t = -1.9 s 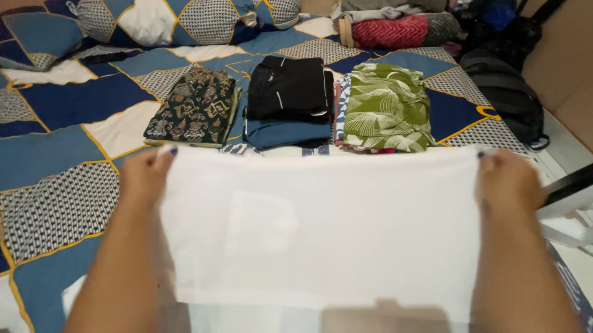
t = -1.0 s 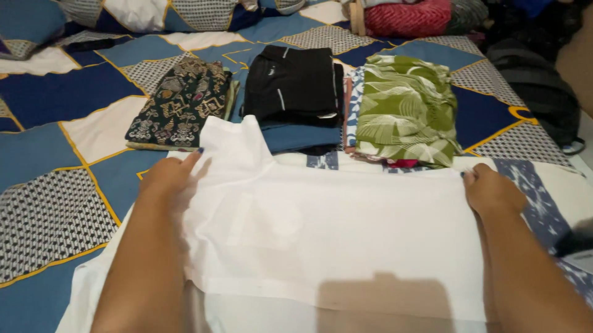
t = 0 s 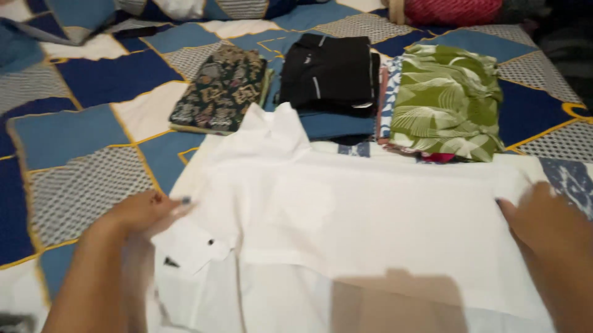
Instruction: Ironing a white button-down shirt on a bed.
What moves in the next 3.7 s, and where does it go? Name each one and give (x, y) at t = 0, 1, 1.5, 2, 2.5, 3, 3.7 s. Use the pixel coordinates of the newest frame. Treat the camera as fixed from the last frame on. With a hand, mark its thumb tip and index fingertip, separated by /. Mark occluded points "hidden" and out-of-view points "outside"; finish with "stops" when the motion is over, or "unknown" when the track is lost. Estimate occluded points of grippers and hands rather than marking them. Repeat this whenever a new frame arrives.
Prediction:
white button-down shirt: (352, 259) (347, 303) (349, 302) (350, 301) (340, 328) (348, 318) (348, 305)
left hand: (178, 204)/(168, 209) (100, 249)/(89, 242) (102, 330)/(57, 316) (90, 294)/(87, 299) (131, 250)/(140, 244) (151, 257)/(145, 242) (151, 235)/(149, 232)
right hand: (501, 203)/(530, 205) outside unknown

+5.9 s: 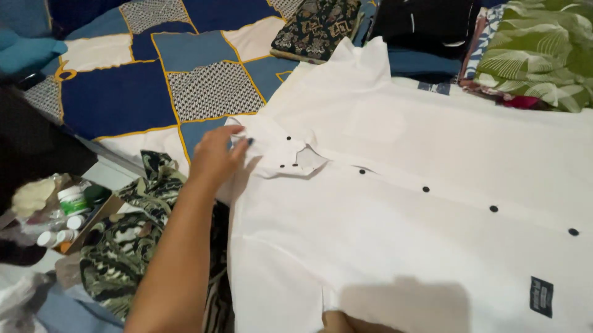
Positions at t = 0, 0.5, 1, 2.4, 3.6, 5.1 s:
white button-down shirt: (408, 190) (408, 191) (405, 189) (405, 185) (415, 183) (395, 183)
white electric iron: outside outside outside outside outside (380, 77)
left hand: (245, 143)/(238, 129) (243, 140)/(241, 137) (246, 122)/(236, 124) (256, 131)/(250, 129) (329, 143)/(313, 108) (290, 89)/(277, 91)

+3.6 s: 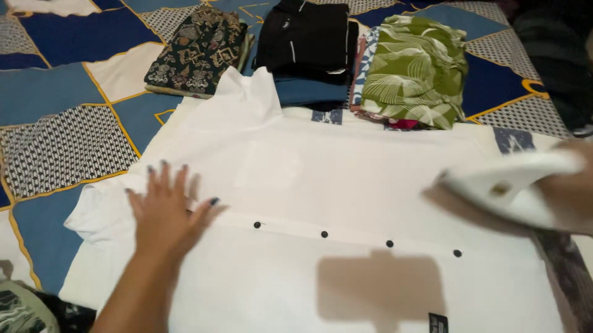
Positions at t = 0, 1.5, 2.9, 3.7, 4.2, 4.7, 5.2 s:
white button-down shirt: (315, 233) (302, 228) (295, 226) stops
white electric iron: (514, 190) (281, 150) (169, 162) (268, 144) (246, 149) (323, 191) (486, 265)
left hand: (214, 204)/(187, 166) (165, 140)/(151, 142) (119, 190)/(102, 174) (113, 198)/(105, 184) (113, 195)/(111, 186) (109, 195)/(109, 187) (139, 211)/(121, 201)
right hand: (538, 186)/(544, 174) (278, 135)/(283, 126) (176, 146)/(177, 137) (266, 129)/(275, 119) (245, 138)/(250, 128) (320, 181)/(323, 167) (503, 263)/(511, 228)

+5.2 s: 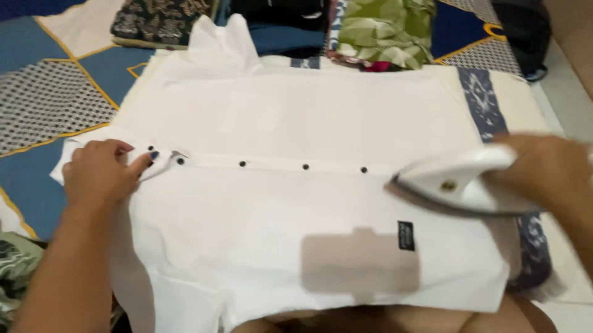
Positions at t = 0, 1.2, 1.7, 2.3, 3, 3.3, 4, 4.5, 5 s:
white button-down shirt: (296, 176) (307, 176) (303, 171) (298, 173) (290, 177) (288, 170) (280, 168) (287, 167) (293, 173)
white electric iron: (473, 185) (394, 211) (314, 214) (246, 212) (176, 199) (226, 214) (139, 208) (121, 222) (137, 220)
left hand: (149, 162)/(128, 154) (117, 168)/(103, 166) (105, 167)/(91, 170) (101, 170)/(89, 171) (96, 165)/(86, 166) (93, 166)/(76, 165) (97, 291)/(113, 283) (114, 299)/(114, 281) (97, 300)/(115, 290)
right hand: (489, 178)/(496, 147) (399, 192)/(414, 191) (318, 202)/(330, 194) (253, 196)/(263, 188) (181, 179)/(190, 167) (222, 193)/(242, 179) (103, 200)/(135, 168) (89, 237)/(120, 200) (106, 222)/(146, 194)

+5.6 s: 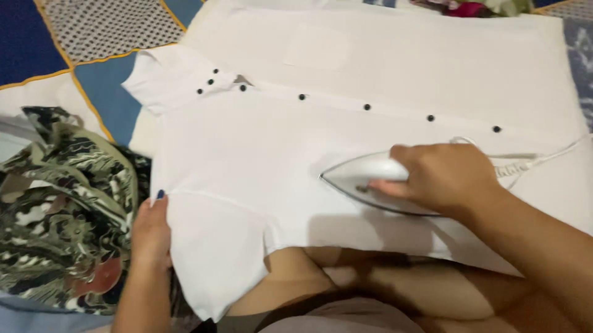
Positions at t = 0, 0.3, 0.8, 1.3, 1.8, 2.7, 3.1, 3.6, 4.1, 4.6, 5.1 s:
white button-down shirt: (352, 116) (348, 112) (376, 108) (376, 108) (376, 108) (376, 108) (376, 108) (376, 108) (376, 108) (378, 124) (379, 114)
white electric iron: (389, 183) (425, 206) (559, 211) (564, 208) (557, 163) outside outside outside outside stops
left hand: (163, 196)/(170, 193) (168, 191)/(167, 189) (219, 158)/(200, 138) (337, 163)/(325, 121) (312, 146)/(288, 102) (408, 96)/(400, 54) (408, 95)/(396, 61) (417, 94)/(403, 60) (333, 35)/(313, 7) outside outside
right hand: (367, 197)/(386, 179) (417, 231)/(421, 196) (568, 210)/outside (559, 223)/(566, 196) (552, 159)/(582, 151) outside outside outside outside (524, 36)/(533, 7) (572, 62)/(574, 58)

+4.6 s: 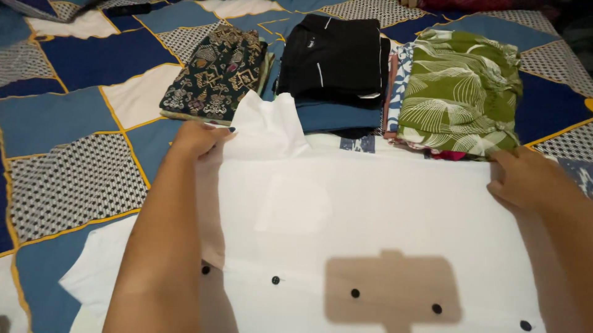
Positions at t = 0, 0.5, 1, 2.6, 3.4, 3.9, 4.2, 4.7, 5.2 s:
white button-down shirt: (347, 277) (342, 283) (344, 317) (342, 307) (346, 321) stops
white electric iron: outside outside outside outside outside outside outside (561, 274) outside
left hand: (229, 133)/(215, 140) (185, 143)/(191, 146) (164, 243)/(168, 241) (168, 175)/(163, 181) (380, 279)/(390, 236) (318, 240)/(316, 197) (191, 214)/(175, 195) (308, 228)/(300, 204) (311, 225)/(292, 188)
right hand: (494, 183)/(496, 154) (557, 220)/(558, 214) outside (592, 326)/(588, 319) (495, 285)/(514, 242) outside outside (566, 256)/(575, 242) outside

